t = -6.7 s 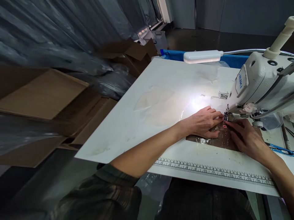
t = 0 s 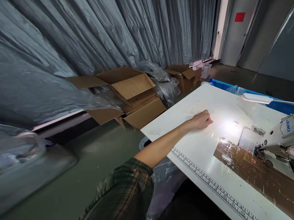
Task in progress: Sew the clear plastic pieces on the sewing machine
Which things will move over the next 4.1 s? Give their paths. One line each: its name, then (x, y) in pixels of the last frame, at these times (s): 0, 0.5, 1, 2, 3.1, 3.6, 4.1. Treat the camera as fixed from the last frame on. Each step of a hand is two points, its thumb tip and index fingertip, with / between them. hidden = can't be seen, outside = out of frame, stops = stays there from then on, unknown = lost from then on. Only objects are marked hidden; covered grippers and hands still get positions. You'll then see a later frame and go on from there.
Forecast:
clear plastic piece: hidden hidden hidden hidden (256, 167) (262, 167) (259, 170)
left hand: (211, 121)/(207, 123) (211, 123)/(206, 124) (209, 124)/(205, 126) outside/(258, 174) (253, 146)/(242, 146) (253, 140)/(242, 144) (245, 184)/(253, 169)

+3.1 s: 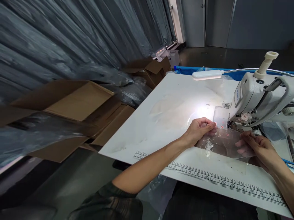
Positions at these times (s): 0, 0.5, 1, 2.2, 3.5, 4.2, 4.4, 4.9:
clear plastic piece: (227, 141) (232, 139) (233, 141) (214, 136) (219, 137) stops
left hand: (220, 124)/(214, 127) (216, 119)/(212, 125) (223, 159)/(228, 142) (219, 127)/(212, 134) (214, 131)/(213, 121) (214, 133)/(214, 123) (214, 133)/(214, 123) (214, 129)/(214, 121)
right hand: (241, 132)/(239, 139) (242, 131)/(238, 136) (238, 138)/(245, 139) (213, 138)/(211, 135) (230, 140)/(223, 133) (232, 141)/(224, 132) (234, 144)/(224, 138) (231, 147)/(222, 142)

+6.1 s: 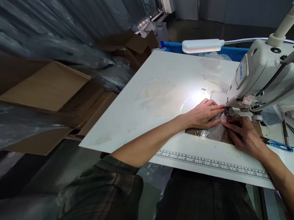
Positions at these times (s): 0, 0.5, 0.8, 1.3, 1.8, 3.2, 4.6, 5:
clear plastic piece: (217, 121) (217, 120) (217, 119) (218, 117) (218, 116) (219, 112) (218, 112) (217, 108)
left hand: (220, 120)/(225, 111) (220, 121)/(225, 112) (220, 121)/(225, 113) (222, 123)/(220, 123) (220, 128)/(222, 120) (222, 125)/(221, 125) (221, 125)/(220, 127) (217, 128)/(218, 128)
right hand: (229, 130)/(221, 124) (230, 130)/(221, 125) (230, 130)/(220, 125) (230, 130)/(221, 125) (229, 129)/(222, 121) (240, 121)/(232, 120) (234, 123)/(226, 118) (231, 126)/(221, 121)

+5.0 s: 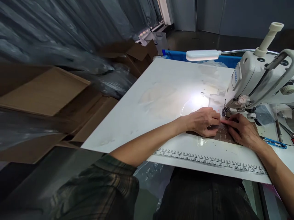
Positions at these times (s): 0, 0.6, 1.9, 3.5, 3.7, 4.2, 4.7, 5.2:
clear plastic piece: (215, 109) (216, 108) (216, 103) hidden hidden hidden hidden hidden
left hand: (216, 128)/(217, 129) (216, 128)/(219, 122) (218, 127)/(220, 114) unknown

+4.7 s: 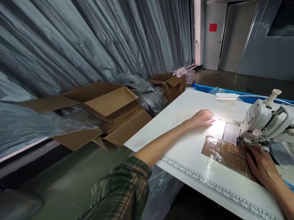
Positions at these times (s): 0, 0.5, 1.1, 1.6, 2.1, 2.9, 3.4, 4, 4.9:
left hand: (213, 119)/(212, 120) (224, 113)/(225, 112) (214, 114)/(213, 111) (197, 128)/(192, 129) (195, 125)/(190, 129) (197, 126)/(193, 126) (196, 125)/(192, 129) (202, 128)/(200, 132) (218, 132)/(225, 131)
right hand: (247, 152)/(243, 145) (247, 154)/(242, 143) (247, 154)/(242, 144) (247, 154)/(245, 146) (247, 153)/(244, 147) (247, 155)/(243, 148) (247, 155)/(244, 148) (246, 153)/(240, 151) (246, 162)/(240, 165)

